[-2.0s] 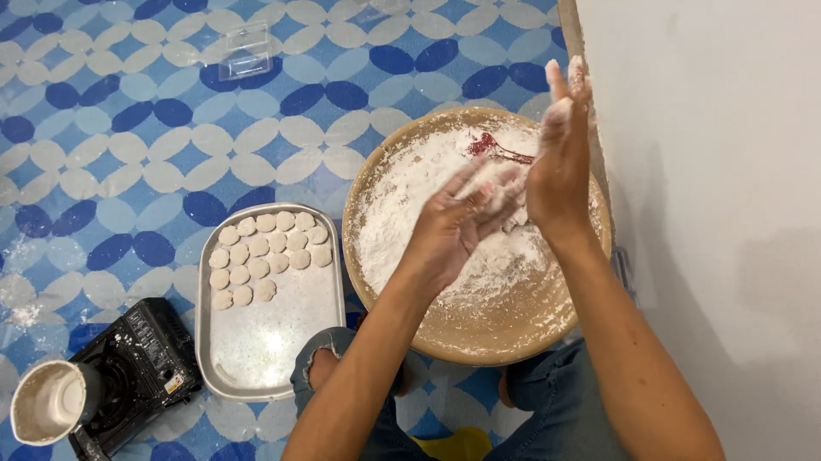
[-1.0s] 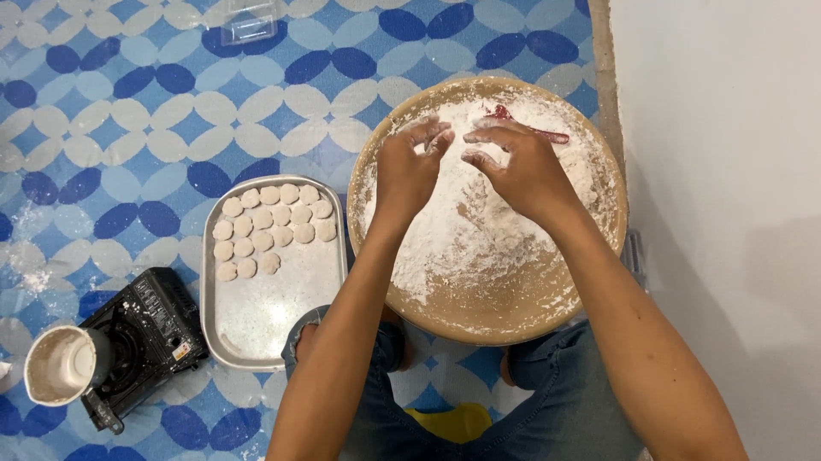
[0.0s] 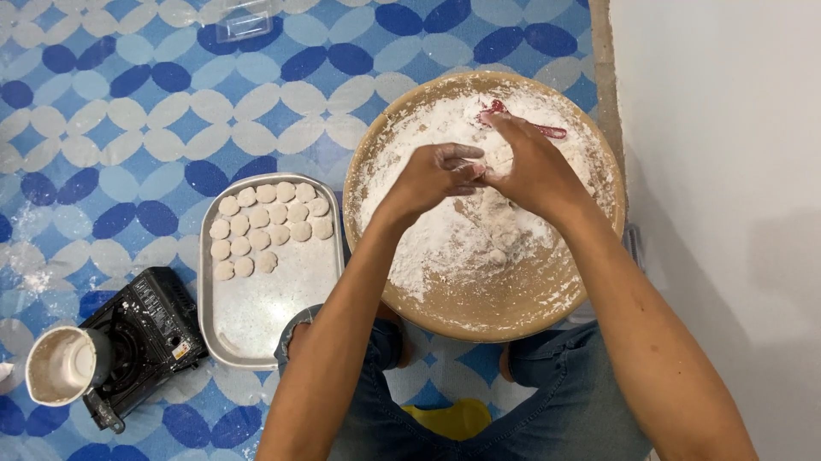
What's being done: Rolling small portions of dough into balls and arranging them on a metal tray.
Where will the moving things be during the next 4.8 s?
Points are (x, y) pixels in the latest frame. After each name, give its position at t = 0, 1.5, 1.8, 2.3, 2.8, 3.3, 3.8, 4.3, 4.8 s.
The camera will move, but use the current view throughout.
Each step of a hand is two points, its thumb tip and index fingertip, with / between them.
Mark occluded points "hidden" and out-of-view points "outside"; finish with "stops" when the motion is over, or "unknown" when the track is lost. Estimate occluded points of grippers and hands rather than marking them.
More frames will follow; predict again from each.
small white dough ball: (476, 169) hidden hidden hidden (486, 163) (490, 146) (493, 157) hidden hidden
left hand: (478, 170)/(480, 154) (467, 176)/(475, 148) (466, 156)/(463, 129) (477, 159)/(487, 144) (478, 162)/(485, 139) (484, 165)/(489, 108) (503, 186)/(496, 108) (490, 156)/(480, 101) (479, 147)/(482, 106)
right hand: (472, 179)/(488, 120) (492, 263)/(487, 243) (484, 193)/(493, 170) (479, 182)/(496, 132) (510, 156)/(480, 139) (503, 154)/(502, 125) (504, 151)/(525, 99) (478, 160)/(551, 66) (488, 159)/(522, 97)

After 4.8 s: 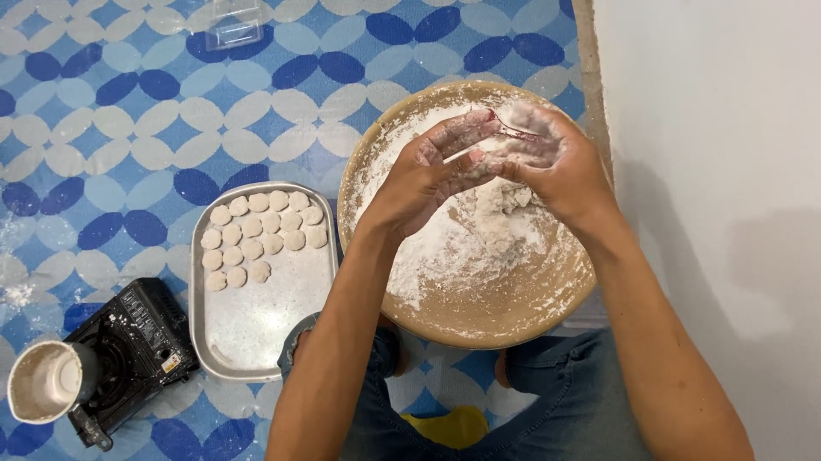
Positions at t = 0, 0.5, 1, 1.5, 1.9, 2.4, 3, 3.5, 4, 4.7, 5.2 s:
left hand: (477, 154)/(479, 114) (505, 204)/(509, 164) (482, 193)/(472, 177) (447, 166)/(443, 154) (446, 147)/(451, 164) (412, 123)/(435, 133) (413, 137)/(420, 127) (415, 137)/(424, 140) (409, 170)/(414, 156) (409, 169)/(408, 149) (455, 271)/(448, 219)
right hand: (486, 167)/(518, 105) (490, 175)/(535, 87) (479, 178)/(513, 85) (490, 151)/(494, 132) (467, 152)/(460, 154) (455, 153)/(458, 136) (468, 143)/(469, 122) (467, 159)/(466, 158) (494, 167)/(487, 156) (500, 186)/(494, 174) (505, 188)/(498, 174)

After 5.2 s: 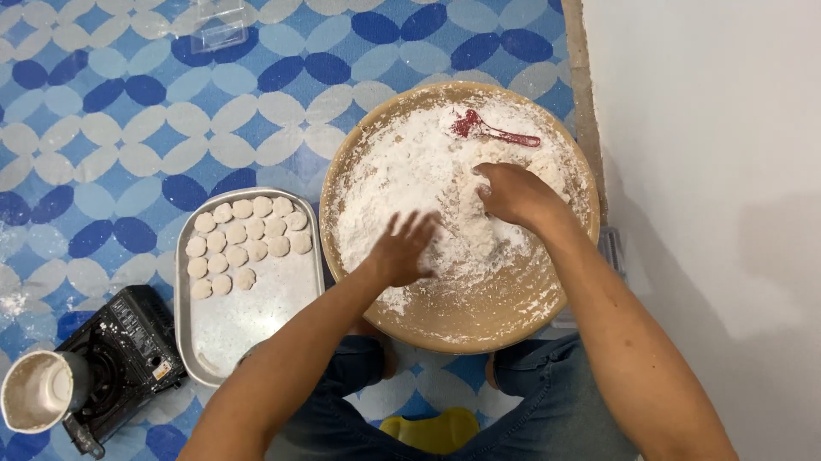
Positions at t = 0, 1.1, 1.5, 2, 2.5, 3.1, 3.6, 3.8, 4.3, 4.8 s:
small white dough ball: hidden hidden hidden hidden (429, 190) (418, 171) (427, 171) (423, 172) (431, 176) (434, 162)
left hand: (441, 277)/(433, 224) (426, 240)/(413, 202) (433, 249)/(430, 216) (409, 244)/(413, 224) (425, 190)/(429, 179) (395, 147)/(421, 158) (437, 175)/(433, 146) (437, 174)/(436, 149) (363, 133)/(439, 127) (413, 144)/(440, 132)
right hand: (484, 193)/(479, 179) (492, 196)/(489, 181) (491, 194)/(486, 179) (491, 195)/(486, 180) (461, 210)/(438, 176) (422, 209)/(413, 157) (418, 206)/(417, 150) (418, 222)/(418, 155) (431, 185)/(423, 158) (433, 186)/(456, 111)

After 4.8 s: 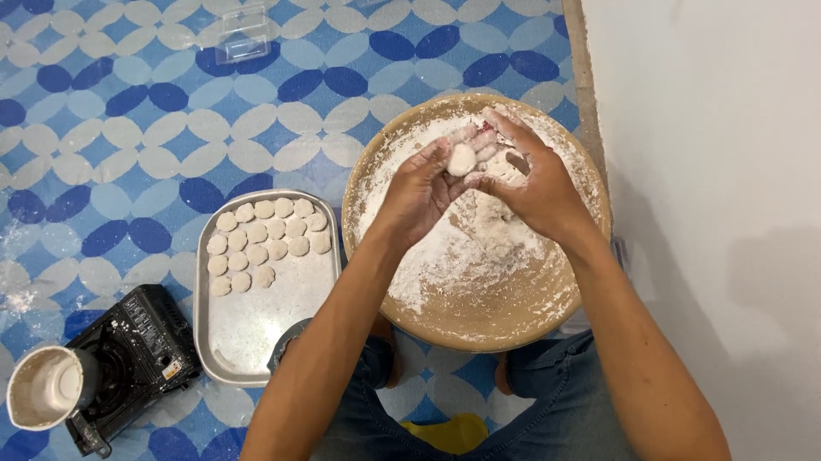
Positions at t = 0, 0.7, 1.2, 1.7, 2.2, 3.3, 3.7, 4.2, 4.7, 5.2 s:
small white dough ball: (462, 159) (481, 161) (477, 145) (468, 160) (465, 161) (466, 145) (475, 158) (465, 157) (482, 153) (474, 169)
left hand: (444, 139)/(468, 131) (465, 150)/(487, 171) (461, 148)/(473, 137) (451, 141)/(463, 147) (461, 151)/(465, 144) (450, 147)/(462, 144) (458, 147)/(466, 145) (470, 155)/(474, 147) (462, 149)/(476, 118) (465, 152)/(475, 151)
right hand: (465, 178)/(489, 110) (488, 146)/(473, 159) (475, 154)/(477, 124) (457, 182)/(468, 133) (468, 167)/(474, 126) (461, 161)/(471, 109) (454, 163)/(466, 135) (465, 162)/(465, 144) (480, 171)/(485, 137) (470, 187)/(470, 135)

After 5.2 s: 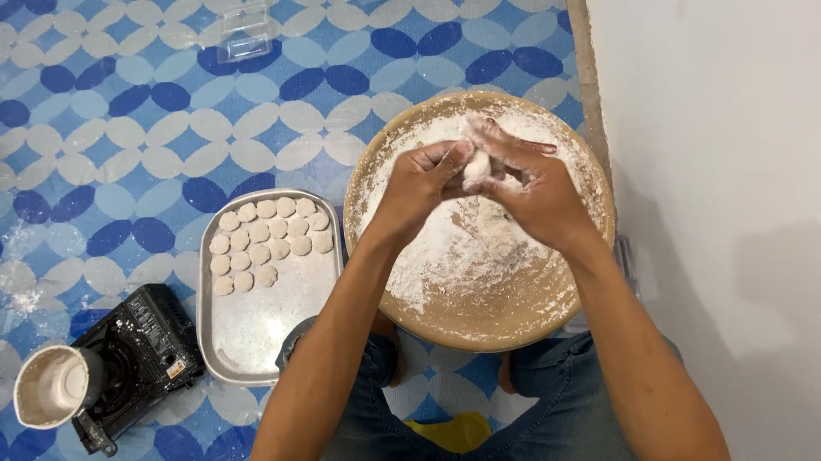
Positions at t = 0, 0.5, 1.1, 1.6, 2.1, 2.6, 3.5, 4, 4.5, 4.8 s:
small white dough ball: (476, 166) (462, 156) (460, 148) (476, 155) (485, 175) (472, 145) (480, 142) (490, 146) (485, 154) (500, 148)
left hand: (467, 150)/(477, 149) (466, 147)/(470, 141) (459, 151)/(458, 135) (472, 151)/(480, 136) (480, 159)/(491, 127) (462, 143)/(464, 113) (477, 147)/(490, 147) (457, 128)/(496, 140) (479, 143)/(494, 156) (463, 138)/(504, 156)
right hand: (471, 184)/(471, 132) (460, 180)/(464, 131) (459, 196)/(461, 117) (470, 158)/(469, 143) (475, 190)/(479, 158) (496, 143)/(483, 120) (484, 142)/(473, 128) (481, 155)/(494, 126) (476, 178)/(479, 119) (496, 157)/(491, 129)

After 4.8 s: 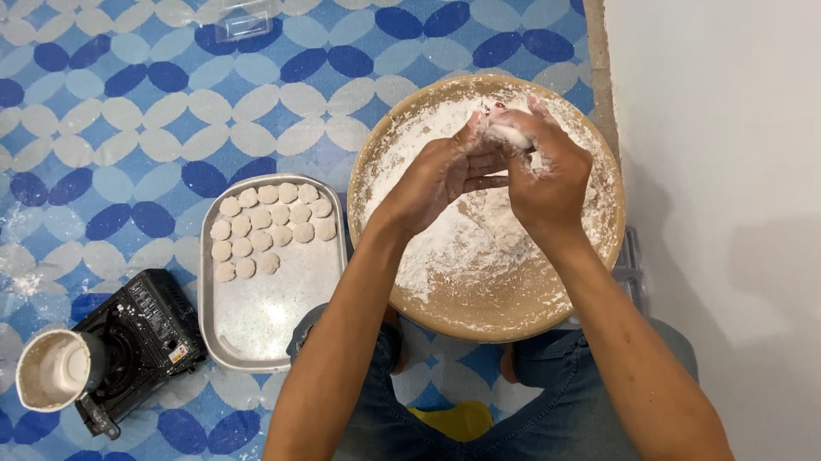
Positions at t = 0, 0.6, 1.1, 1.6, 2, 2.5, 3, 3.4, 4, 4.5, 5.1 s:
small white dough ball: (508, 136) (499, 139) (499, 141) (495, 138) (487, 130) (489, 130) (488, 134) (483, 129) (488, 138) (472, 136) (477, 146)
left hand: (470, 125)/(512, 144) (486, 128)/(505, 121) (505, 150)/(512, 129) (477, 147)/(501, 127) (470, 122)/(489, 112) (478, 122)/(489, 113) (483, 130)/(479, 94) (475, 120)/(477, 101) (479, 129)/(484, 113) (497, 139)/(501, 98) (466, 133)/(493, 98)
right hand: (503, 146)/(499, 116) (496, 165)/(499, 102) (495, 148)/(496, 115) (501, 158)/(496, 131) (474, 167)/(498, 101) (471, 165)/(497, 94) (488, 142)/(491, 96) (472, 164)/(501, 91) (459, 178)/(480, 99) (479, 166)/(482, 111) (483, 172)/(482, 136)

